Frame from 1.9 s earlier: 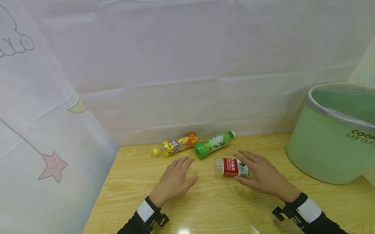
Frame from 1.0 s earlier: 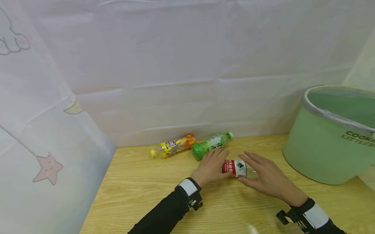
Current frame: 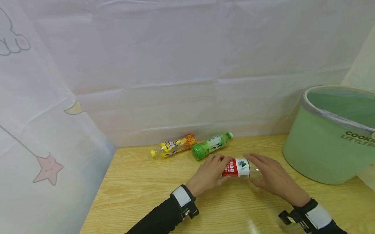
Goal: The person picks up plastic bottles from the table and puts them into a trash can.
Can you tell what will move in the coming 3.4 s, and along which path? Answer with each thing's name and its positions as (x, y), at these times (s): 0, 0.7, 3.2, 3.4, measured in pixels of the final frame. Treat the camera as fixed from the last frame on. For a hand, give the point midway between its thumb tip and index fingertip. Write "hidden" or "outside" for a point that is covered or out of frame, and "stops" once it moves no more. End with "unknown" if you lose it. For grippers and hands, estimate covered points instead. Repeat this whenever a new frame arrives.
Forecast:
clear water bottle with red label: (237, 167) (238, 166) hidden (335, 114)
left hand: (235, 168) (225, 166) (268, 150) unknown

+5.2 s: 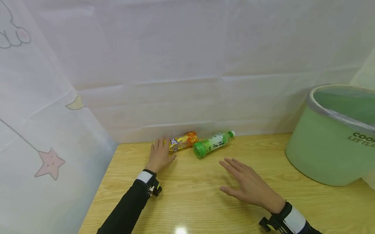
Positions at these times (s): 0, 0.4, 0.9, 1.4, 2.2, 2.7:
yellow and orange label bottle: (176, 143) (176, 143) (174, 138) (207, 142) (222, 161) hidden
left hand: (176, 147) (175, 146) (171, 141) (200, 145) (219, 162) unknown
right hand: (224, 176) (225, 177) (229, 170) (234, 158) (238, 165) unknown

